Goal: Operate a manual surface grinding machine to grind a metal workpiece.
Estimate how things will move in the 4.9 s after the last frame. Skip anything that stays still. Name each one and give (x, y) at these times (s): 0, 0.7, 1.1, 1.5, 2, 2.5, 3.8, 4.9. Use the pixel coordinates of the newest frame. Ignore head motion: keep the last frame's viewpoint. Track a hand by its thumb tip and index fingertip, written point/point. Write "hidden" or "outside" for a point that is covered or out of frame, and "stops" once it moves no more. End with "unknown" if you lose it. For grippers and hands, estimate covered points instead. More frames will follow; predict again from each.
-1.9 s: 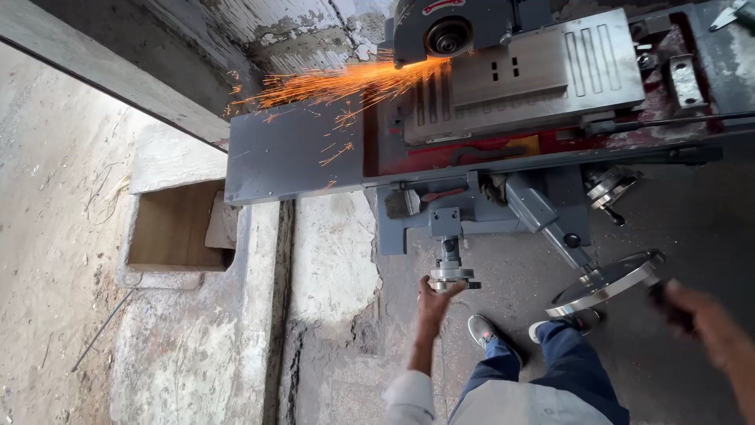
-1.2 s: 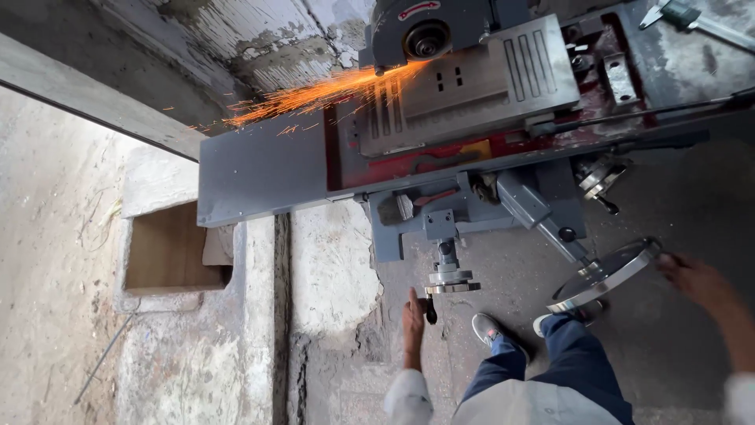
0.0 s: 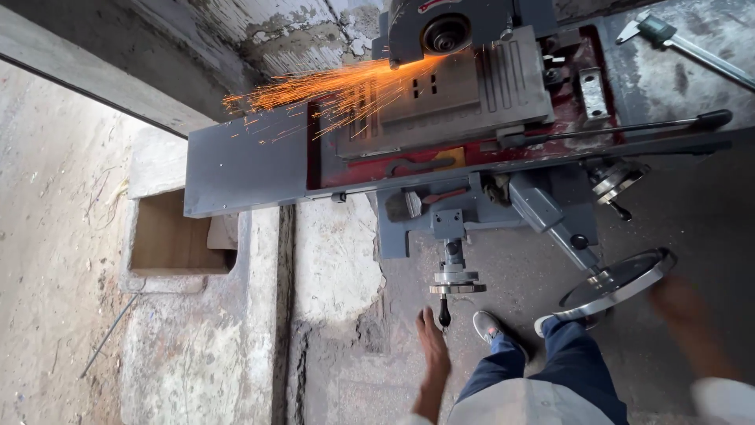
left hand: (428, 308)/(427, 307) (447, 287)/(471, 290) (471, 288)/(471, 285) (469, 291)/(467, 287) (472, 293)/(468, 287) (494, 289)/(470, 282) (487, 300)/(476, 287) (486, 299)/(481, 288)
right hand: (643, 277)/(654, 269) (576, 326)/(584, 352) (677, 297)/(667, 321) (652, 289)/(656, 282) (647, 303)/(644, 296) (579, 332)/(582, 356) (690, 271)/(685, 294) (683, 279)/(687, 298)

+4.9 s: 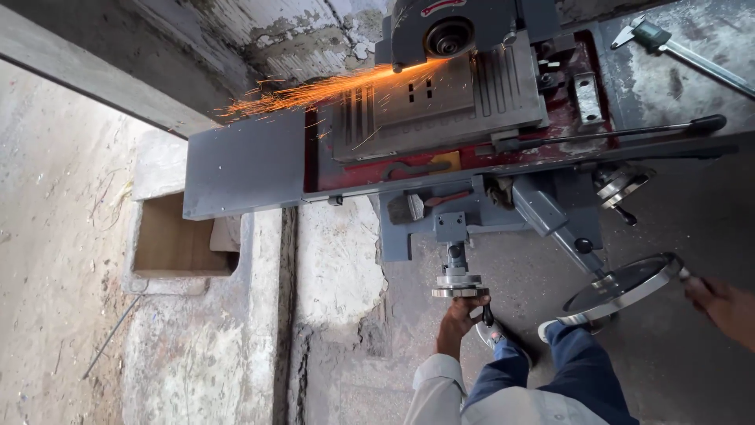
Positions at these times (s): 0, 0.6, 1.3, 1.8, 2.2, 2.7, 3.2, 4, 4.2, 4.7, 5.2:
left hand: (488, 299)/(483, 288) (466, 303)/(444, 287) (437, 275)/(442, 288) (432, 275)/(441, 282) (434, 287)/(439, 279) (435, 283)/(453, 282) (456, 288)/(428, 277) (435, 280)/(425, 276) (437, 276)/(445, 276) (459, 279)/(428, 272) (431, 276)/(425, 277)
right hand: (687, 279)/(691, 299) (677, 282)/(683, 300) (600, 308)/(605, 298) (700, 272)/(688, 297) (607, 302)/(615, 293) (599, 303)/(599, 308) (571, 328)/(580, 352) (675, 275)/(673, 290) (589, 295)/(603, 298) (682, 278)/(678, 299) (674, 271)/(683, 279)

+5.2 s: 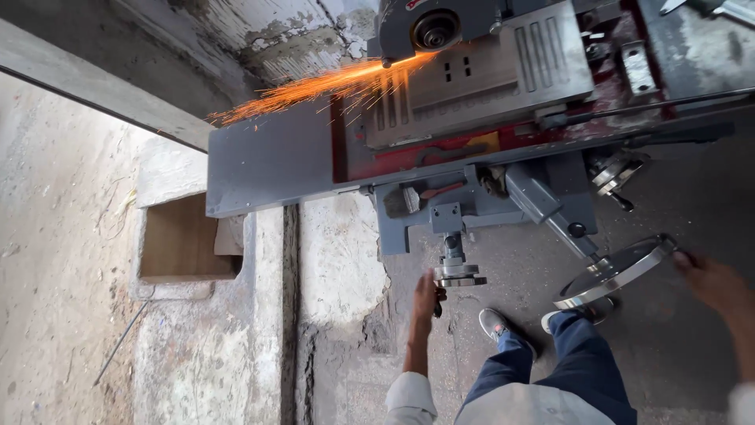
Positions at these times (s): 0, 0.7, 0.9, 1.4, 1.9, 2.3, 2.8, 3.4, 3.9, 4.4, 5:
large chrome-rimmed handwheel: (615, 272) (618, 269) (619, 272) (612, 267) (627, 273) (616, 279) (621, 272) (630, 277) (621, 281) (617, 281) (611, 281)
left hand: (434, 272)/(428, 273) (441, 272)/(454, 287) (459, 274)/(455, 294) (435, 272)/(467, 279) (442, 277)/(476, 281) (471, 278)/(471, 281) (474, 277)/(475, 279) (494, 280)/(484, 279) (420, 305)/(414, 306) (483, 292)/(493, 291) (485, 288)/(480, 287)
right hand: (674, 260)/(683, 267) (627, 306)/(625, 319) (570, 311)/(578, 336) (579, 303)/(581, 296) (583, 307)/(592, 321) (684, 273)/(684, 299) (685, 270)/(690, 280) (648, 316)/(648, 328) (687, 269)/(695, 288) (685, 271)/(693, 290) (682, 269)/(681, 297)

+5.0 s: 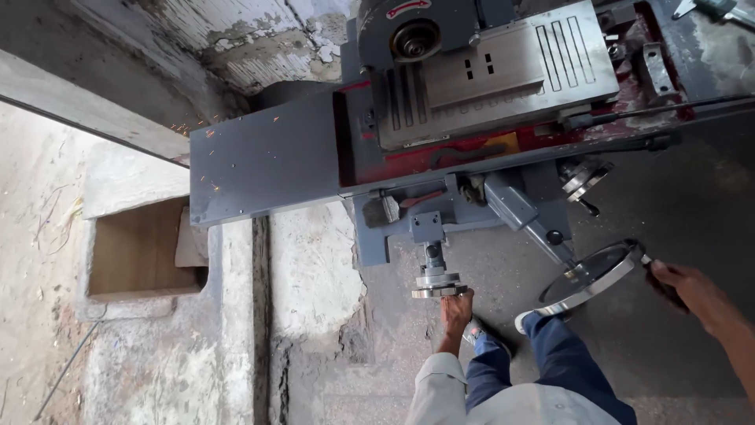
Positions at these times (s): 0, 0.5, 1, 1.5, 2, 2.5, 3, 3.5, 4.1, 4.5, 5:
large chrome-rimmed handwheel: (590, 277) (602, 273) (599, 274) (596, 268) (599, 272) (595, 269) (596, 264) (601, 271) (605, 272) (599, 270) (597, 270)
small chrome handwheel with black handle: (439, 289) (450, 285) (449, 288) (448, 282) (449, 281) (446, 283) (445, 278) (452, 284) (456, 284) (449, 283) (449, 283)
left hand: (471, 290)/(466, 289) (406, 290)/(417, 293) (424, 281)/(430, 287) (421, 281)/(428, 287) (425, 277)/(431, 285) (422, 278)/(427, 283) (436, 318)/(420, 308) (429, 287)/(432, 277) (441, 284)/(442, 279) (428, 321)/(416, 320) (386, 289)/(394, 287)
right hand: (654, 263)/(655, 290) (628, 270)/(630, 272) (634, 266)/(640, 266) (565, 311)/(570, 317) (563, 317)/(564, 333) (557, 312)/(567, 339) (622, 286)/(625, 307) (649, 276)/(651, 284) (614, 312)/(616, 321) (633, 287)/(637, 301) (612, 310)/(607, 315)

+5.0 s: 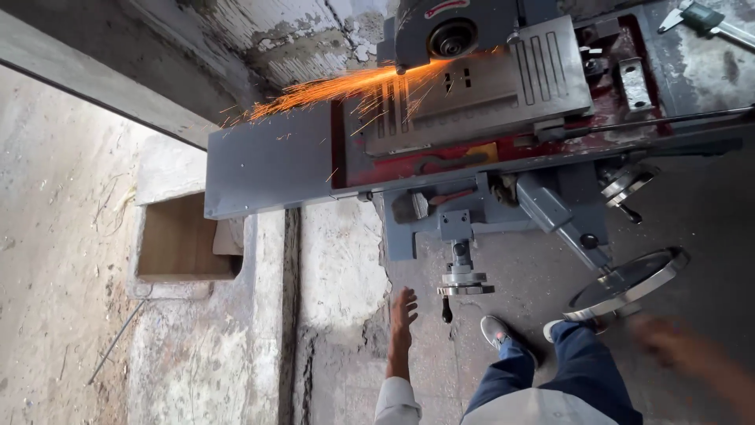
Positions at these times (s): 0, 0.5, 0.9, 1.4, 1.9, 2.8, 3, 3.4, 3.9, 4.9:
left hand: (402, 289)/(411, 288) (449, 292)/(443, 281) (473, 305)/(462, 291) outside (438, 284)/(459, 288) (449, 280)/(478, 286) (450, 283)/(478, 289) (465, 286)/(478, 288) (493, 287)/(486, 284) (507, 287)/(476, 282)
right hand: (640, 327)/(634, 333) (635, 320)/(629, 344) (649, 327)/(639, 341) (676, 307)/(683, 313) (686, 296)/(694, 305) (616, 328)/(614, 338) (691, 275)/(690, 290) (662, 304)/(649, 326) (582, 325)/(588, 342) (589, 330)/(594, 356)

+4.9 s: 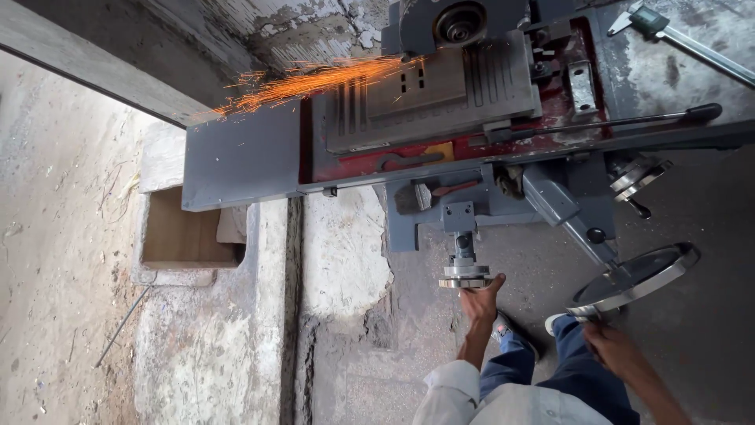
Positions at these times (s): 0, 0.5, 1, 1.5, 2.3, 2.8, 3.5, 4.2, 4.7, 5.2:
large chrome-rimmed handwheel: (632, 279) (624, 275) (625, 274) (619, 277) (620, 274) (619, 278) (622, 272) (614, 279) (626, 275) (620, 269)
left hand: (504, 277)/(474, 272) (497, 277)/(467, 273) (482, 290)/(477, 281) (489, 289)/(476, 280) (488, 284)/(481, 277) (487, 283)/(477, 276) (421, 270)/(436, 279) (434, 269)/(462, 270) (448, 277)/(442, 267) (447, 276)/(448, 270)
right hand: (586, 322)/(590, 348) (651, 269)/(660, 270) (661, 273)/(665, 273) (691, 270)/(683, 294) (594, 321)/(586, 338) (598, 325)/(593, 331) (594, 299)/(602, 305) (645, 296)/(632, 319) (578, 319)/(576, 337) (580, 317)/(579, 332)

